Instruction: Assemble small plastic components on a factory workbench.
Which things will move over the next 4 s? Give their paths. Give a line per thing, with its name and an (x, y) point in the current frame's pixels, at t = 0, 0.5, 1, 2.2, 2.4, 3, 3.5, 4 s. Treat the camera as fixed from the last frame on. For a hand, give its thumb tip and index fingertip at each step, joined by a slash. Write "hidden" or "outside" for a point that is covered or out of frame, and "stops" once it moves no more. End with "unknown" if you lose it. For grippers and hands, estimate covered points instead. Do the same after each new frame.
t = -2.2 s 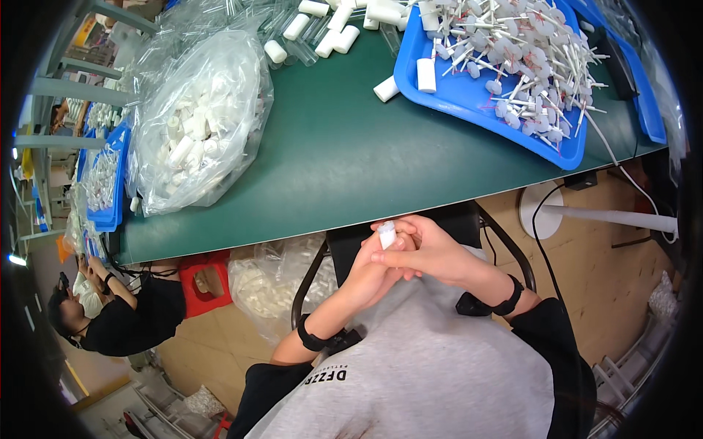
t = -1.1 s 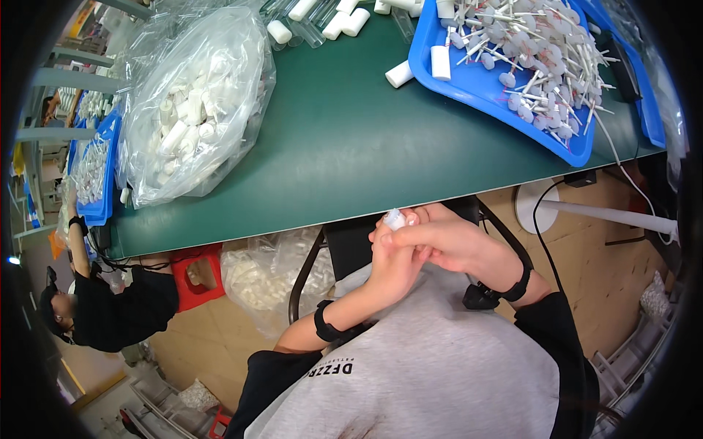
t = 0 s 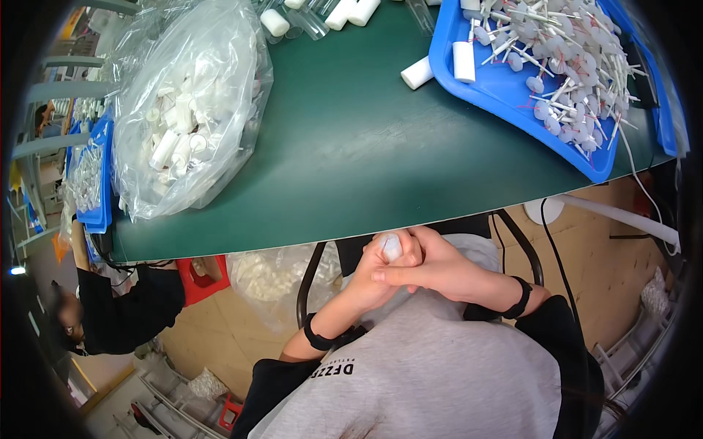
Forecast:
white plastic assembly with cap and clear tube: (391, 248) (385, 253) (331, 278) hidden hidden hidden hidden hidden
left hand: (410, 250)/(407, 256) (378, 247)/(402, 263) (329, 304)/(368, 260) (297, 201)/(299, 199) (295, 202)/(295, 202) (372, 211)/(343, 190) (366, 221)/(346, 201) (359, 214)/(346, 201)
right hand: (379, 273)/(378, 239) (376, 278)/(374, 247) (410, 284)/(397, 264) (440, 173)/(440, 181) (441, 174)/(441, 180) (469, 146)/(467, 156) (462, 108)/(479, 115) (455, 110)/(476, 120)

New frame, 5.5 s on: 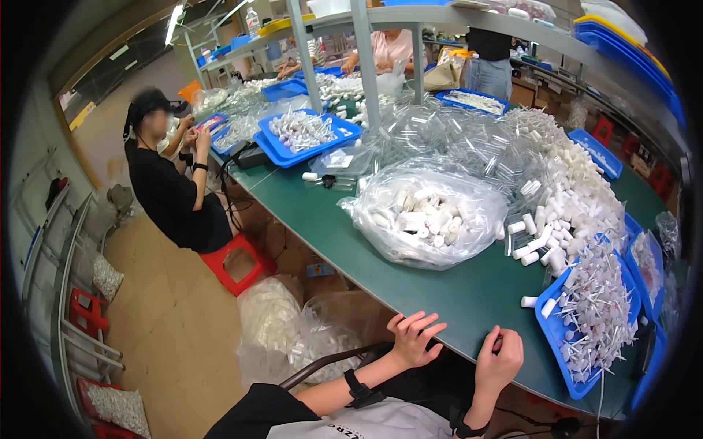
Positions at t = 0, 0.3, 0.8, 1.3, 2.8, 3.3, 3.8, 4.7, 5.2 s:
white plastic cylinder: (548, 307) (548, 307) (548, 307) (548, 307) (549, 304) (525, 309) (490, 315) (484, 311) (485, 308)
left hand: (442, 342)/(442, 324) (438, 329)/(437, 322) (438, 316)/(436, 316) (456, 317)/(454, 315) (493, 321)/(498, 314) (491, 314)/(499, 298) (488, 318)/(496, 296) (487, 313)/(491, 298) (485, 304)/(493, 295)
right hand: (497, 330)/(496, 341) (491, 334)/(493, 340) (490, 335)/(491, 343) (479, 341)/(486, 347) (531, 321)/(544, 313) (503, 341)/(520, 317) (537, 351)/(541, 342) (570, 361)/(570, 348) (581, 351)/(586, 335)

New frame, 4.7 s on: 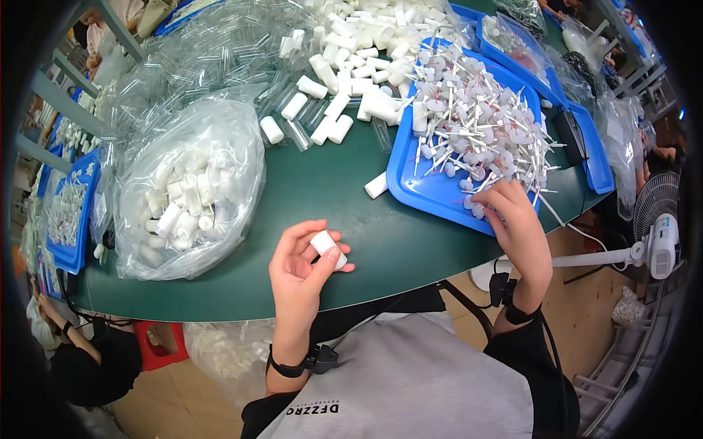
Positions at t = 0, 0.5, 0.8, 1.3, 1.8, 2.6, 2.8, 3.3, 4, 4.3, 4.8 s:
white plastic cylinder: (327, 249) (325, 245) (328, 247) (339, 245) (343, 249) (346, 248) (343, 242) (339, 243) (343, 245) (360, 254) (377, 260)
round cap with white stem and red wire: hidden hidden (442, 223) (353, 248) (347, 238) (347, 235) (341, 231) (338, 230) (345, 233) (370, 244) (388, 256)
left hand: (332, 249)/(324, 224) (320, 242)/(322, 220) (329, 246)/(331, 222) (342, 249)/(341, 220) (349, 253)/(343, 218) (352, 254)/(323, 209) (346, 249)/(316, 206) (344, 248)/(319, 206) (351, 253)/(331, 209) (369, 263)/(359, 220) (380, 271)/(385, 245)
right hand: (490, 212)/(480, 201) (498, 199)/(494, 183) (435, 233)/(438, 205) (354, 256)/(351, 235) (352, 247)/(350, 225) (354, 241)/(356, 223) (358, 238)/(359, 219) (381, 218)/(380, 189) (379, 229)/(362, 176) (324, 146)/(305, 102) (261, 123)/(240, 83)

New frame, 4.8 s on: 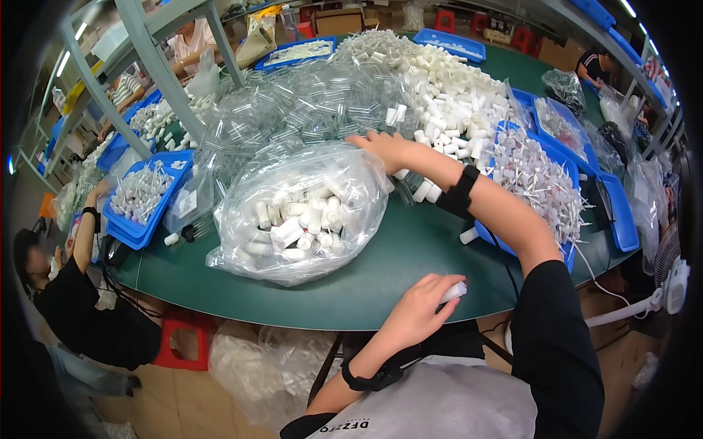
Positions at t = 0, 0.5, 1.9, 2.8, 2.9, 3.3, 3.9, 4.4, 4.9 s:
white plastic cylinder: (451, 292) (451, 293) (434, 310) (473, 296) (474, 301) (453, 326) (443, 330) (438, 334) (439, 327)
round cap with white stem and red wire: (461, 288) (461, 288) (441, 301) (491, 289) (491, 292) (470, 318) (459, 325) (454, 327) (452, 323)
clear plastic tube: hidden hidden (439, 327) (439, 320) (440, 322) (432, 335) (424, 337) (420, 345) hidden
left hand: (454, 300)/(460, 279) (454, 299)/(460, 278) (454, 331)/(434, 277) (442, 329)/(445, 309) (441, 330)/(445, 314) (439, 345)/(437, 328) (434, 345)/(430, 329) (436, 350)/(432, 331) (441, 339)/(440, 318)
right hand: (364, 176)/(349, 138) (396, 179)/(395, 159) (443, 312)/(436, 297) (467, 309)/(473, 286) (467, 314)/(473, 293) (448, 338)/(450, 319) (439, 342)/(440, 324) (439, 347)/(435, 324) (453, 330)/(442, 314)

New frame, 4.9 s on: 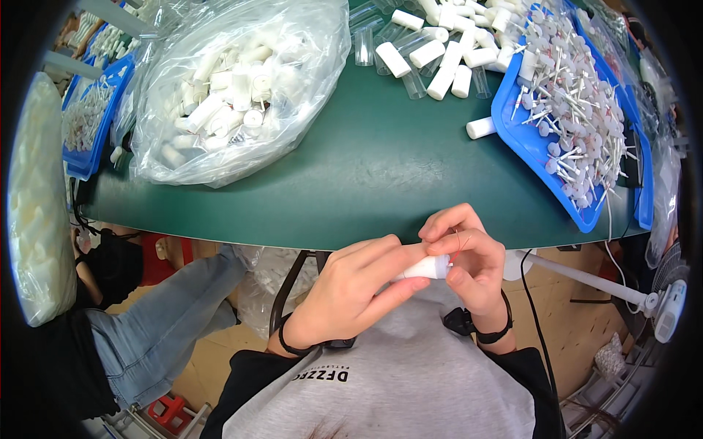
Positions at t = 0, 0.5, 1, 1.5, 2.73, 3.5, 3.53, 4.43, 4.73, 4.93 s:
white plastic cylinder: (421, 269) (423, 268) (430, 273) (415, 278) (407, 269) (409, 263) (408, 262) (402, 268) (406, 267) (408, 265)
round cap with white stem and red wire: (442, 267) (439, 265) (440, 270) (420, 263) (409, 264) (409, 260) (408, 259) (402, 257) (405, 262) (408, 262)
left hand: (421, 285)/(425, 253) (423, 282)/(430, 260) (443, 278)/(450, 267) (413, 275)/(434, 276) (417, 266)/(417, 281) (418, 261)/(420, 275) (417, 261)/(420, 274) (402, 269)/(414, 278) (414, 270)/(420, 274) (417, 269)/(425, 273)
right hand: (441, 279)/(429, 250) (433, 277)/(420, 252) (440, 285)/(371, 245) (415, 274)/(377, 260) (382, 273)/(383, 265) (391, 272)/(389, 259) (391, 272)/(389, 258) (383, 291)/(386, 258) (387, 283)/(390, 257) (394, 281)/(396, 258)

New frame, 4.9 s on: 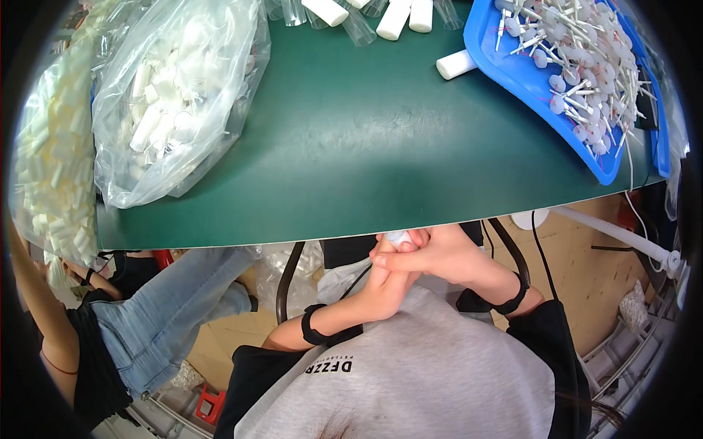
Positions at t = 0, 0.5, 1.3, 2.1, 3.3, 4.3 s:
white plastic cylinder: (398, 239) (393, 231) (380, 252) (379, 247) (297, 249) hidden
round cap with white stem and red wire: (397, 235) (392, 223) (382, 230) (382, 232) (287, 222) hidden
clear plastic tube: hidden hidden (377, 277) hidden (309, 283) hidden
left hand: (407, 243)/(418, 246) (395, 236)/(409, 240) (351, 234)/(400, 246) (371, 208)/(407, 229) (271, 250)/(327, 225) (160, 177)/(194, 113)
right hand: (383, 259)/(383, 232) (372, 252)/(376, 228) (385, 302)/(396, 251) (376, 264)/(383, 228) (378, 238)/(401, 118) (386, 168)/(386, 138)

